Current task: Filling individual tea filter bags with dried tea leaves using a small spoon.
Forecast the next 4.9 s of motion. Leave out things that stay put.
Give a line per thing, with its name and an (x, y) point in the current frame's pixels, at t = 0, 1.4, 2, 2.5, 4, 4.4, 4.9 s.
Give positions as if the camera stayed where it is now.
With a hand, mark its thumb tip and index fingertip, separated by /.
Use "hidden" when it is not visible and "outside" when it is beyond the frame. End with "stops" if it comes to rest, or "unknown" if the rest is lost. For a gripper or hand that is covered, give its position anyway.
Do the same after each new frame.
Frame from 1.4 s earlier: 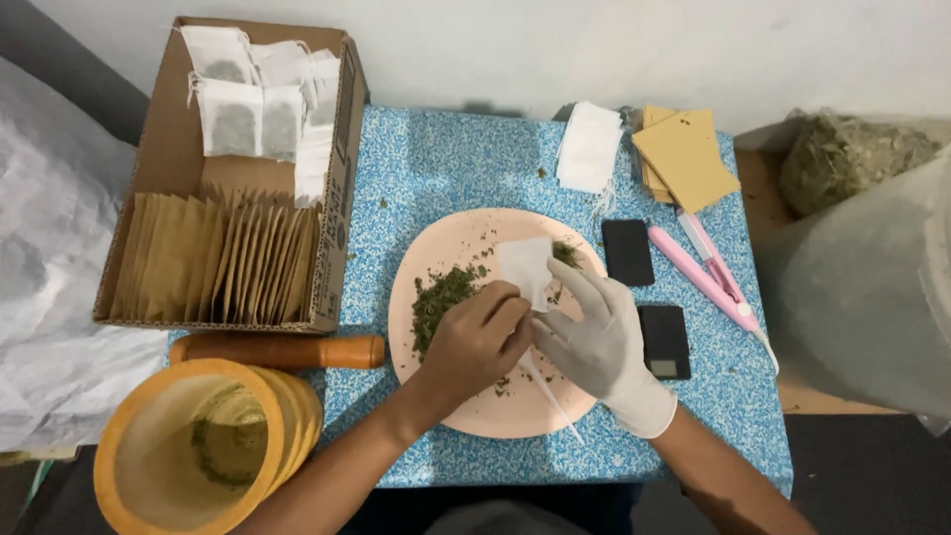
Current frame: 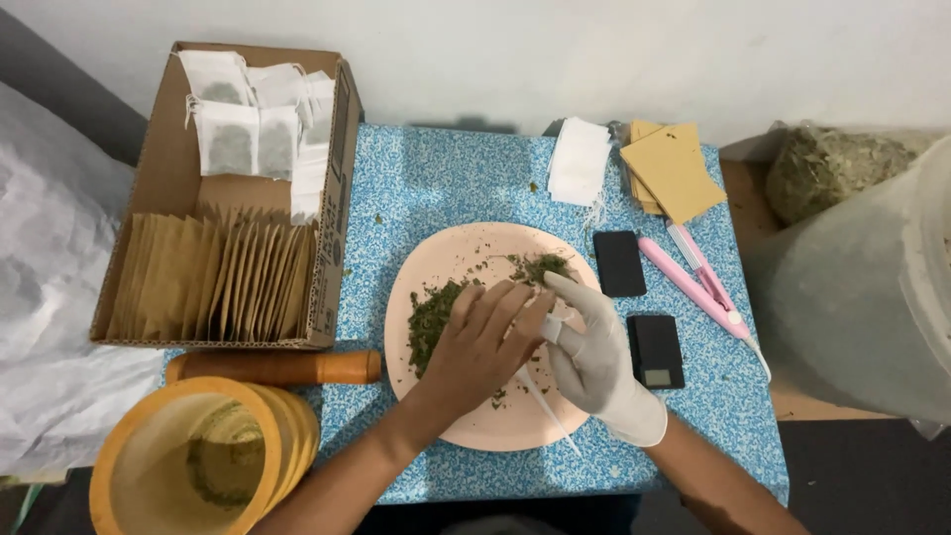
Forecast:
white tea filter bag: (547, 325) (557, 346) (559, 349) (552, 351) (490, 287) stops
small white plastic spoon: (539, 398) (539, 398) (539, 398) (539, 398) (521, 374) (544, 354) (518, 359)
left hand: (543, 325)/(541, 304) (534, 327)/(553, 336) (563, 355)/(565, 320) (560, 347)/(570, 323) (514, 303)/(492, 243) stops
right hand: (554, 329)/(531, 308) (548, 408)/(514, 327) (550, 387)/(537, 300) (544, 378)/(557, 272) (539, 411)/(540, 372) (567, 375)/(570, 364) (530, 364)/(538, 359)

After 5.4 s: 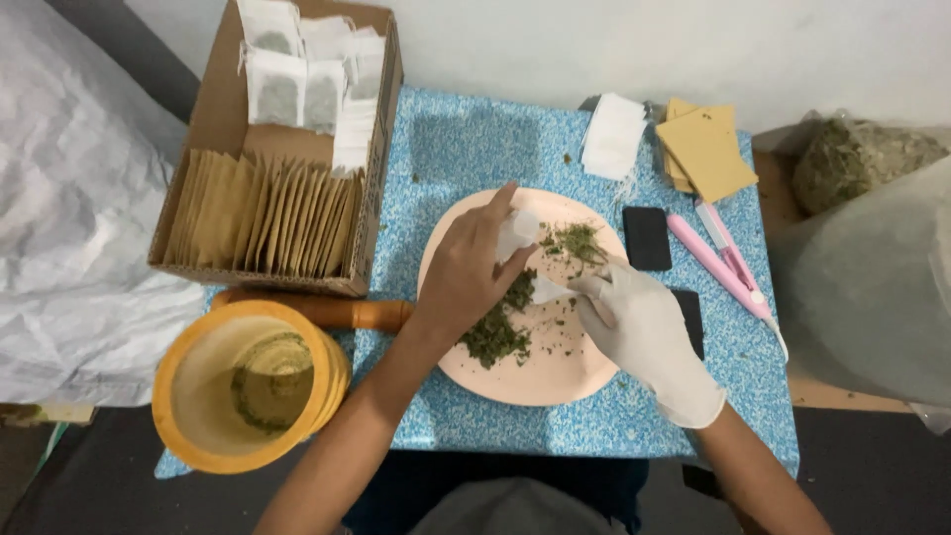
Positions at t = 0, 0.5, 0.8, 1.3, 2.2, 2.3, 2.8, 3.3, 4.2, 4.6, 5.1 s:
white tea filter bag: (517, 235) (517, 241) (535, 255) (535, 258) (545, 265) (547, 267) (541, 262) (529, 246) (473, 261) (484, 271) (495, 277)
small white plastic spoon: (569, 294) (608, 277) (606, 247) (599, 256) (567, 246) (566, 247) (583, 252) (613, 278) (521, 306) (520, 288) (541, 255)
left hand: (535, 244)/(515, 184) (545, 251)/(514, 183) (556, 273)/(534, 196) (556, 280)/(533, 194) (559, 289)/(551, 202) (558, 290)/(552, 205) (551, 281)/(545, 198) (543, 262)/(512, 182) (488, 281)/(422, 219) (498, 294)/(441, 222) (506, 298)/(469, 230)
right hand: (577, 296)/(577, 296) (632, 285)/(626, 285) (635, 252)/(634, 255) (629, 258)/(625, 261) (588, 236)/(611, 252) (590, 235)/(616, 252) (624, 214)/(644, 236) (639, 274)/(631, 275) (547, 314)/(532, 306) (549, 296)/(533, 285) (578, 263)/(559, 252)

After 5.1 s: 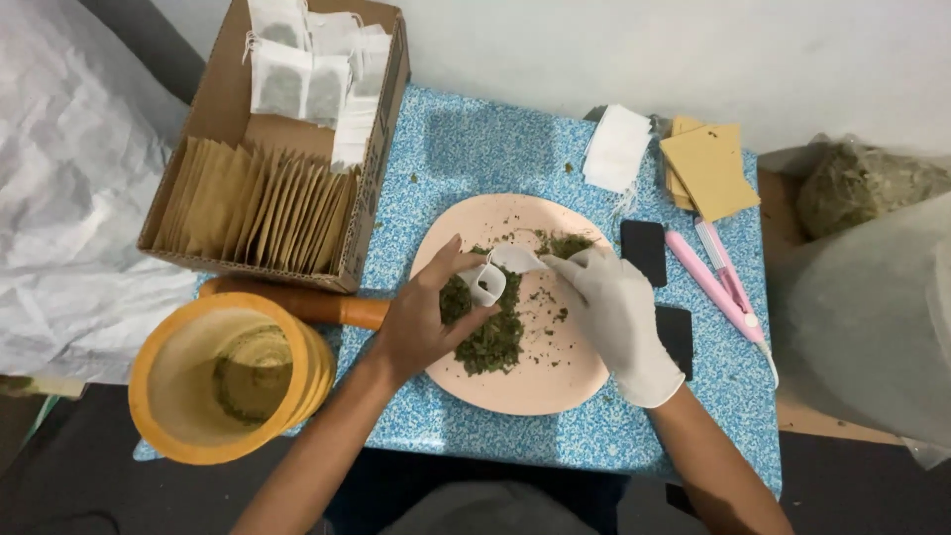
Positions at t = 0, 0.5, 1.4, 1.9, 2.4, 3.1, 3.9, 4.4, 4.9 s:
white tea filter bag: (484, 282) (476, 276) (474, 279) (482, 282) (482, 283) (480, 280) (480, 284) (478, 293) (477, 302)
small white plastic spoon: (533, 263) (527, 288) (529, 283) (533, 286) (534, 284) (534, 283) (569, 274) (547, 276) (532, 281)
left hand: (494, 304)/(461, 234) (486, 302)/(460, 240) (489, 301)/(449, 235) (499, 306)/(464, 240) (501, 308)/(460, 236) (500, 304)/(450, 224) (501, 313)/(482, 252) (500, 315)/(449, 226) (500, 320)/(462, 234)
right hand: (570, 274)/(552, 261) (549, 289)/(539, 282) (556, 285)/(546, 281) (555, 286)/(546, 285) (554, 284)/(549, 283) (555, 285)/(547, 280) (610, 280)/(599, 284) (584, 282)/(577, 277) (568, 273)/(588, 278)

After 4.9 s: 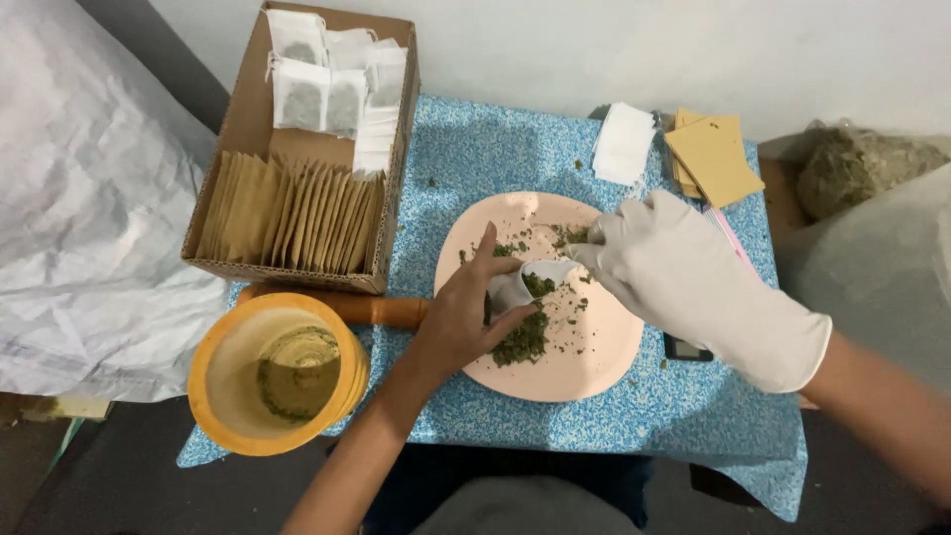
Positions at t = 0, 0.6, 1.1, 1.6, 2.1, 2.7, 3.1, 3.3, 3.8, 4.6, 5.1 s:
small white plastic spoon: (560, 269) (540, 277) (550, 272) (548, 275) (585, 256) (577, 283) (558, 291) (565, 289) (566, 310) (572, 289) (593, 266)
left hand: (530, 309)/(492, 228) (532, 318)/(495, 230) (532, 320)/(496, 230) (531, 317)/(489, 226) (527, 303)/(469, 215) (523, 296)/(459, 208) (530, 301)/(479, 215) (531, 304)/(484, 219) (534, 309)/(480, 216) (534, 304)/(469, 214) (534, 311)/(478, 219)
right hand: (596, 259)/(614, 263) (585, 255)/(612, 278) (577, 237)/(601, 263) (590, 232)/(607, 272) (668, 233)/(658, 276) (605, 283)/(612, 296) (574, 284)/(569, 285) (585, 288)/(581, 283) (581, 304)/(580, 305) (595, 286)/(589, 284) (624, 265)/(623, 264)

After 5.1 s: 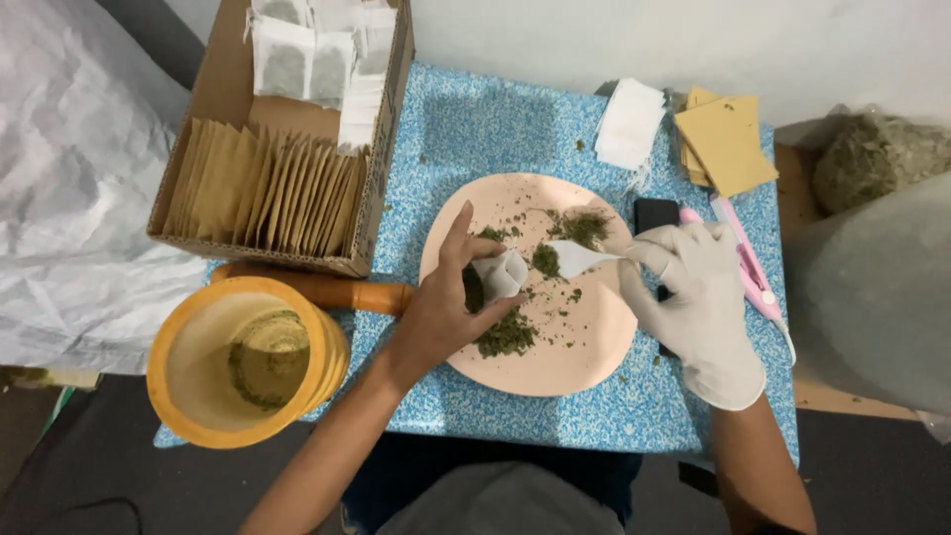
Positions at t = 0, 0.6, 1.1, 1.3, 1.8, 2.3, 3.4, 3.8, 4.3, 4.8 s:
small white plastic spoon: (587, 259) (562, 266) (536, 274) (528, 274) (550, 268) (598, 219) (577, 243) (589, 238) (580, 247) (589, 230)
left hand: (522, 304)/(465, 204) (519, 305)/(474, 210) (519, 313)/(477, 218) (519, 316)/(480, 222) (520, 316)/(481, 218) (507, 293)/(442, 194) (520, 307)/(471, 209) stops
right hand: (620, 259)/(619, 258) (597, 256)/(592, 261) (576, 245)/(596, 274) (561, 241)/(577, 271) (651, 212)/(637, 265) (638, 202)/(650, 208) (613, 248)/(613, 236) (625, 234)/(623, 233) (620, 246)/(615, 241) (635, 234)/(625, 235)

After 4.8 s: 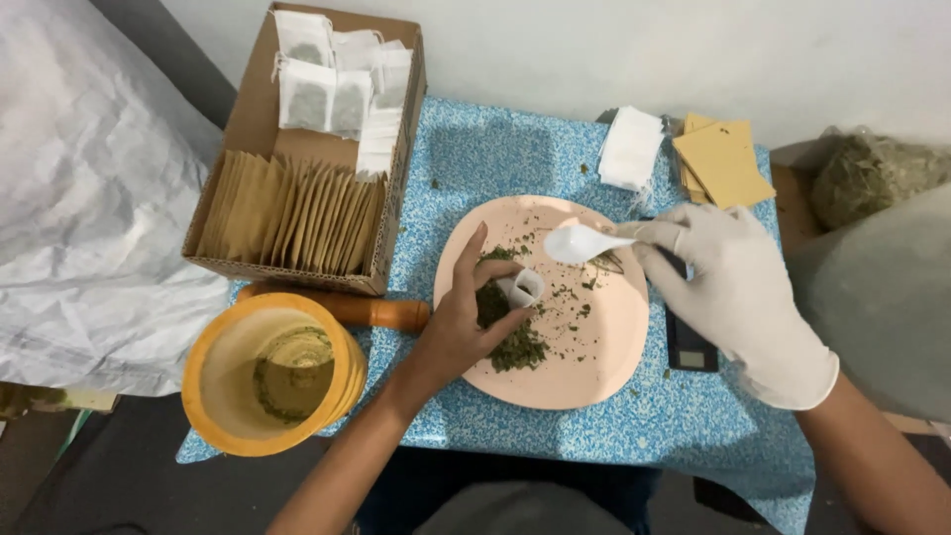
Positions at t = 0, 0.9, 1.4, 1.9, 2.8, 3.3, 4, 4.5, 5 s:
white tea filter bag: (522, 288) (506, 278) (506, 275) (506, 279) stops
small white plastic spoon: (596, 244) (551, 333) (548, 376) (536, 344) (544, 341) (547, 336) (552, 338) (551, 341) (600, 319)
left hand: (529, 314)/(481, 225) (518, 301)/(457, 218) (515, 299)/(456, 216) (516, 301)/(456, 217) (519, 309)/(470, 223) (515, 302)/(463, 221) (517, 301)/(471, 221) stops
right hand: (640, 246)/(630, 247) (573, 338)/(569, 332) (575, 378)/(560, 368) (559, 350)/(551, 338) (571, 353)/(560, 331) (578, 347)/(564, 329) (579, 352)/(569, 330) (583, 351)/(573, 334) (638, 331)/(619, 321)

